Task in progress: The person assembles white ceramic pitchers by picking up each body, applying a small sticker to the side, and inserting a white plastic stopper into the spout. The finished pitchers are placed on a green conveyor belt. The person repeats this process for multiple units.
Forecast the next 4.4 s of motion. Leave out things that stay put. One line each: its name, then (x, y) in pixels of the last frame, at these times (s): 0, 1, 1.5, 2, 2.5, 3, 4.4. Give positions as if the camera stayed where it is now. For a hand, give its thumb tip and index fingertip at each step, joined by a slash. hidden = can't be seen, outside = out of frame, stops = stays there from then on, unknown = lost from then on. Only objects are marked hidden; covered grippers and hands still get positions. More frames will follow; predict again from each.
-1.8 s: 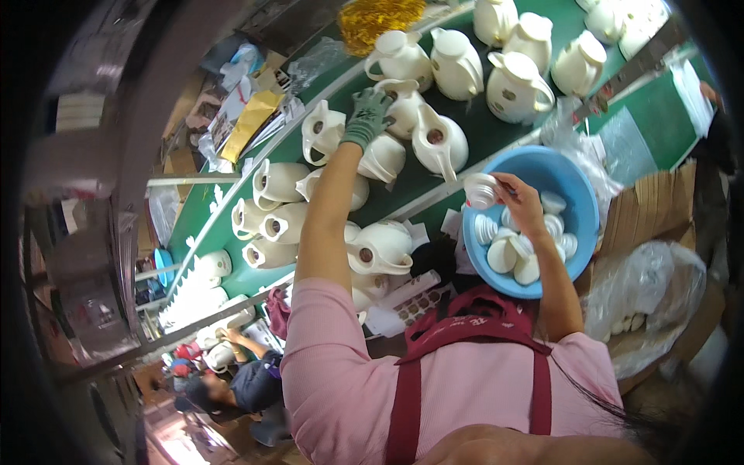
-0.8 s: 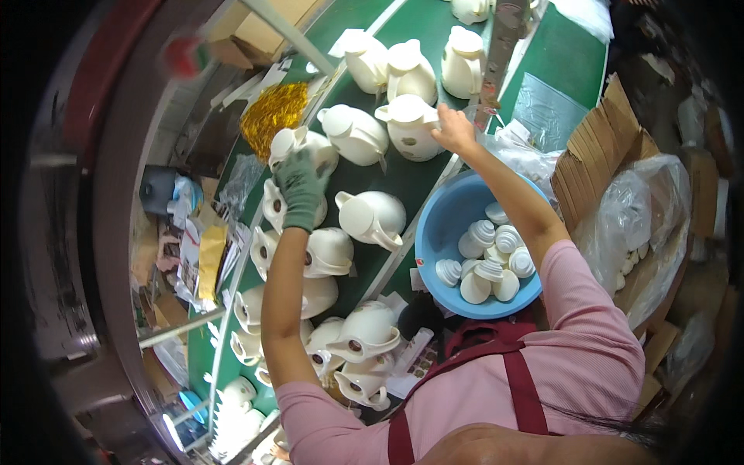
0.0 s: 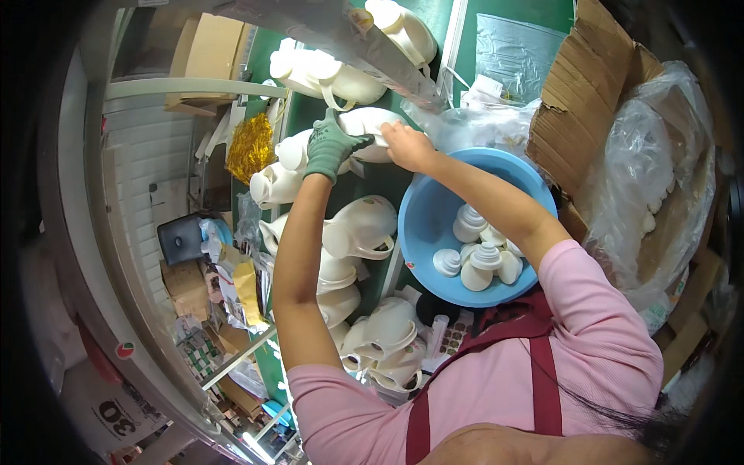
white lidded pitcher: (370, 133) (375, 131) (377, 135) (379, 109) stops
left hand: (370, 139)/(337, 111) (361, 144)/(357, 112) (353, 156)/(361, 112) (400, 28)/outside (401, 32)/outside (396, 26)/outside (341, 77)/(321, 45)
right hand: (391, 147)/(388, 130) (399, 140)/(391, 127) (396, 138)/(387, 127) (401, 54)/(417, 45) (398, 52)/(410, 53) (398, 54)/(411, 52) (352, 84)/(347, 43)

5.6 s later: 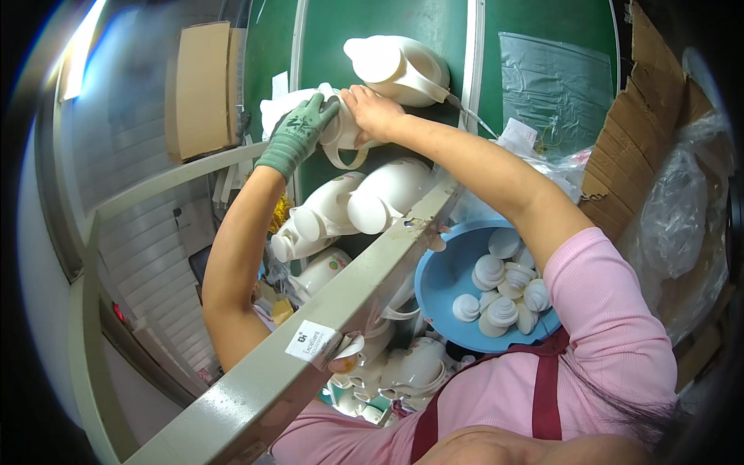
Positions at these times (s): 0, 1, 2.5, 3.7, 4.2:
left hand: (322, 147)/(327, 100) (275, 122)/(265, 108) (318, 208)/(296, 179) (330, 193)/(302, 188) (315, 199)/(309, 165)
right hand: (358, 144)/(343, 93) (320, 163)/(316, 153) (431, 238)/(419, 235) (353, 210)/(336, 196) (364, 202)/(341, 189)

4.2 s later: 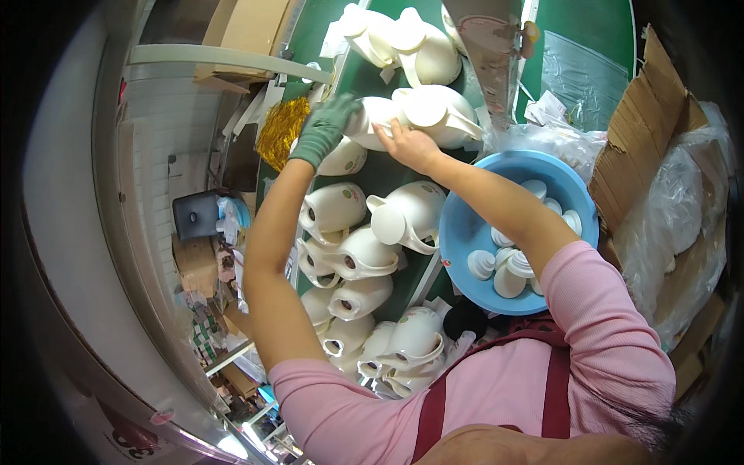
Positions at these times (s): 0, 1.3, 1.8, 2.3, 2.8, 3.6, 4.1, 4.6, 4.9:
white plastic stopper: (388, 224) (388, 224) (388, 224) (388, 224) (388, 224) (388, 224) (388, 224) (388, 224) (393, 206)
white lidded pitcher: (373, 122) (380, 100) stops
white lidded pitcher: (341, 156) (342, 143) (346, 136) (345, 142) (344, 139) (336, 138) (343, 136) stops
left hand: (348, 127)/(353, 93) (333, 133)/(310, 132) (333, 131)/(296, 116) (332, 122)/(310, 138) (334, 130)/(315, 141) (294, 101)/(300, 103) (327, 155)/(317, 116) (335, 167)/(313, 138) (388, 238)/(365, 222)
right hand: (399, 138)/(381, 120) (352, 161)/(358, 154) (354, 159)/(360, 148) (354, 160)/(359, 151) (353, 158)/(359, 148) (352, 158)/(358, 148) (360, 152)/(360, 145) (362, 154)/(363, 136) (406, 213)/(376, 192)

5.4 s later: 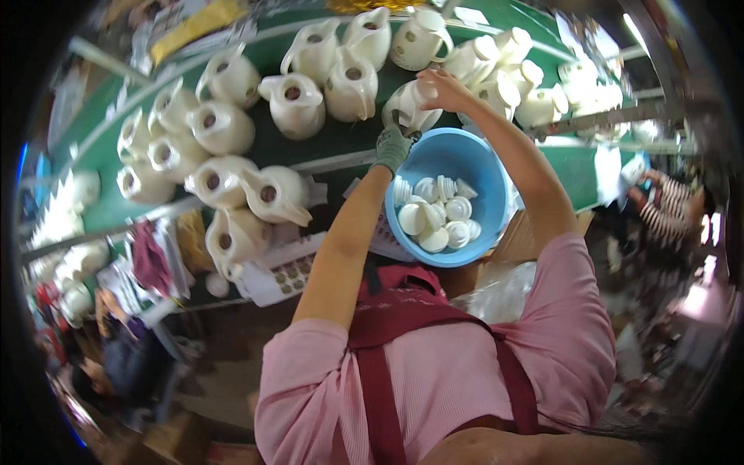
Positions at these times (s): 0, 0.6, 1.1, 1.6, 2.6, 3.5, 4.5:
folded white sticker sheet: (291, 251) (291, 251) (291, 251) (291, 251) (291, 251) (309, 238) (310, 278)
small red and green sticker: hidden hidden hidden hidden hidden (309, 218) (344, 250)
small red and green sticker: hidden hidden hidden hidden hidden (303, 231) (336, 253)
left hand: (416, 132)/(387, 110) (400, 138)/(386, 126) (423, 126)/(411, 120) (425, 125)/(414, 122) (235, 266)/(220, 253) (310, 259)/(299, 242) (322, 265)/(322, 252)
right hand: (418, 104)/(412, 70) (444, 102)/(416, 84) (437, 106)/(421, 71) (420, 90)/(448, 68) (324, 230)/(327, 210) (342, 257)/(354, 229) (349, 255)/(343, 249)

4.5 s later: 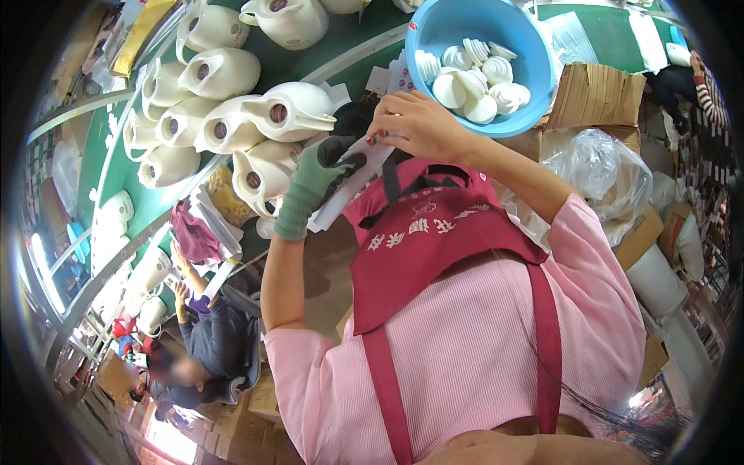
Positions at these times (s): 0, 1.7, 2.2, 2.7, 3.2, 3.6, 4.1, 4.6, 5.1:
white pitcher: (288, 20) (383, 23) (386, 30) (394, 37) outside outside stops
folded white sticker sheet: (352, 180) hidden hidden hidden (328, 146) stops
small red and green sticker: (379, 136) (464, 22) (446, 26) (444, 27) hidden hidden hidden hidden hidden
small red and green sticker: (371, 142) hidden hidden hidden hidden hidden hidden outside outside
left hand: (359, 161)/(357, 147) (339, 73)/(317, 51) (339, 80)/(322, 56) (345, 81)/(327, 58) outside outside outside (374, 45)/(331, 21) (378, 49)/(334, 24)
right hand: (387, 140)/(377, 136) (476, 28)/(486, 24) (451, 27)/(464, 22) (439, 18)/outside (471, 19)/(486, 5) (476, 39)/(485, 25) (472, 30)/(482, 20) outside outside

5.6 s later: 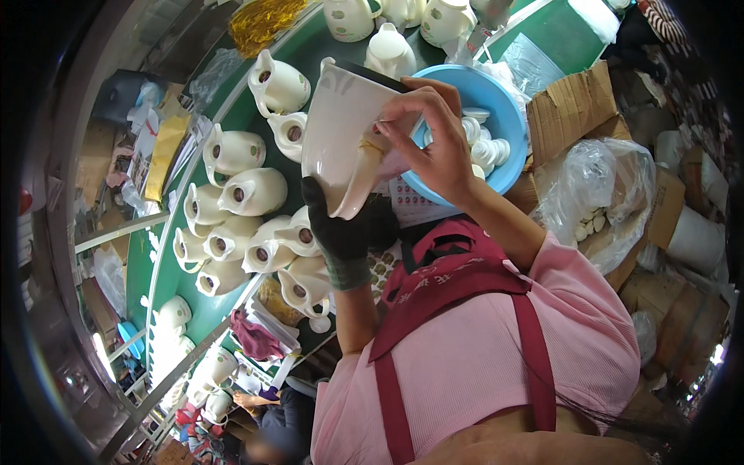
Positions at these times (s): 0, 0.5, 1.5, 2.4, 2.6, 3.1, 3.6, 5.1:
white pitcher: (349, 135) (323, 95) (322, 60) hidden hidden hidden hidden hidden
white pitcher: (289, 134) (294, 131) (304, 124) (350, 95) hidden hidden hidden hidden
folded white sticker sheet: (354, 250) (354, 250) (354, 250) (354, 250) (354, 250) (358, 240) (397, 254) (444, 318)
left hand: (319, 186)/(323, 164) (279, 119)/(270, 112) (278, 106)/(270, 74) (298, 199)/(281, 178) (344, 280)/(332, 270) (370, 264)/(351, 258) (398, 305)/(340, 299) (454, 352)/(447, 361)
right hand: (388, 122)/(392, 101) (428, 74)/(415, 63) (298, 142)/(320, 131) (364, 189)/(365, 182) (397, 217)/(397, 206) (420, 220)/(419, 209) (422, 266)/(416, 258) (401, 348)/(388, 347)

